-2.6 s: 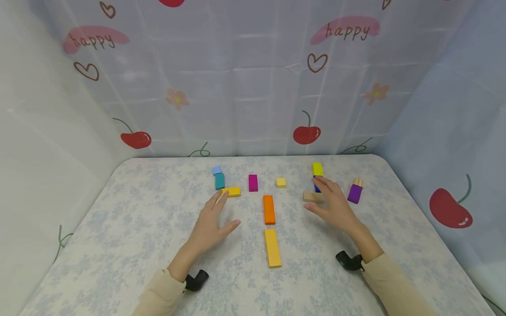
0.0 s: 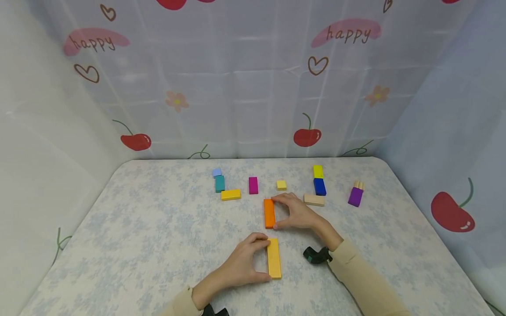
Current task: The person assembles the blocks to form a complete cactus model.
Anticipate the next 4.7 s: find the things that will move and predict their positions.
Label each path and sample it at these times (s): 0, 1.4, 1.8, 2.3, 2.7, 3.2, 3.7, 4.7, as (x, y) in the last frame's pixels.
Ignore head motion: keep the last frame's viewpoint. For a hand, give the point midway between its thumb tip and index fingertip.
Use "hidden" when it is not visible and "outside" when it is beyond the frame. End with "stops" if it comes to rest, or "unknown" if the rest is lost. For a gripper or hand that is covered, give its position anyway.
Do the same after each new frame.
left hand: (275, 260) (274, 259) (274, 258) (274, 246) (275, 239) (275, 242) unknown
right hand: (272, 212) (274, 220) (274, 221) (277, 215) (284, 195) (286, 180) stops

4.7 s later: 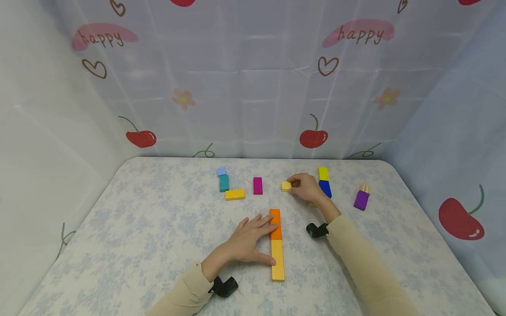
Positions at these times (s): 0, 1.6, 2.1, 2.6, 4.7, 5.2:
small pale yellow cube: (286, 186) (274, 203) stops
right hand: (290, 185) (279, 203) (279, 205) (279, 204) (328, 202) (328, 202)

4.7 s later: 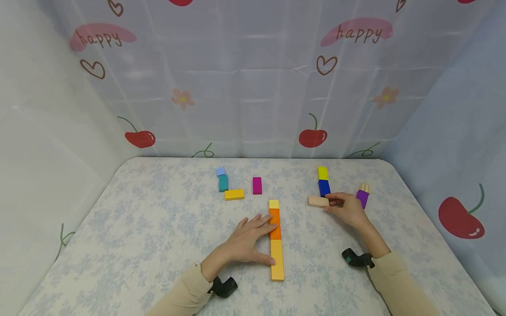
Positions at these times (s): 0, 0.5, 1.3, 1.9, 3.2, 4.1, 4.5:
natural wood block: (319, 202) (318, 202) (304, 207) (293, 215) (290, 218) stops
right hand: (328, 202) (328, 202) (314, 207) (303, 213) (299, 218) (318, 196) (325, 186)

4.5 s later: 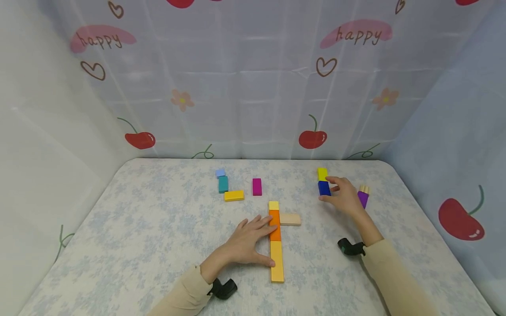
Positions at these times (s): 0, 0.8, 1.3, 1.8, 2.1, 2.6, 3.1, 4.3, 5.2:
dark blue block: (324, 189) (322, 190) (321, 190) (317, 190) (309, 193) (299, 201) (298, 204) stops
right hand: (325, 187) (326, 188) (326, 189) (322, 190) (314, 193) (305, 201) (303, 204) (301, 206) (312, 193)

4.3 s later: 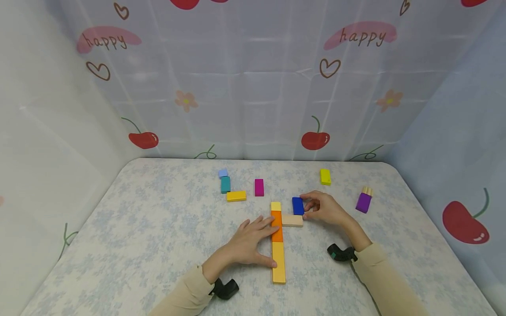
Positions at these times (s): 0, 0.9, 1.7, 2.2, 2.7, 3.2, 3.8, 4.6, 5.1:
short lemon yellow block: (326, 176) (326, 176) (325, 176) (324, 176) (323, 177) (318, 177) (304, 180) (297, 188) (296, 189)
right hand: (303, 207) (314, 194) (328, 174) (329, 176) (329, 177) (323, 177) (309, 180) (301, 187) (300, 188)

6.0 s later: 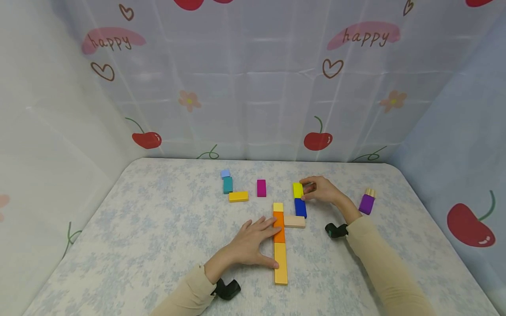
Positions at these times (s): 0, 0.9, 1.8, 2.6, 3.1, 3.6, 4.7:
right hand: (302, 190) (304, 188) (300, 208) stops

